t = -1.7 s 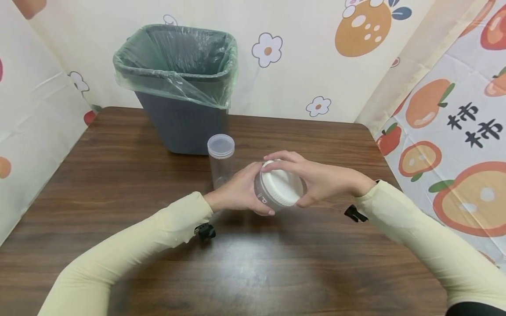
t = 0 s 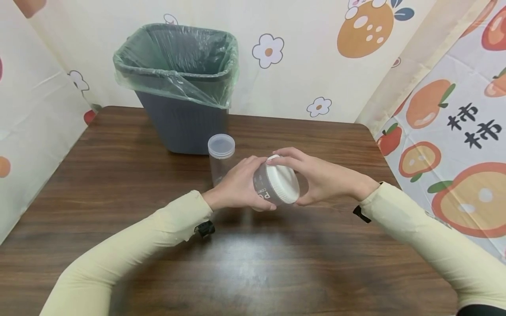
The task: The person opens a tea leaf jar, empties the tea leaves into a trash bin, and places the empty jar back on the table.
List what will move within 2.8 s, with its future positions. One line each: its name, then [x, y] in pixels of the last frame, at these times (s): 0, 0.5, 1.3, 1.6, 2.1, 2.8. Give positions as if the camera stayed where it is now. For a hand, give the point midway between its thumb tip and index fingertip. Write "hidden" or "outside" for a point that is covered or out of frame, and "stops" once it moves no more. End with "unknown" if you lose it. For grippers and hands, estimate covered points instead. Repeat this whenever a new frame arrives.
right hand: [282, 186] [282, 185] [281, 177] [278, 177] [275, 180] [272, 180]

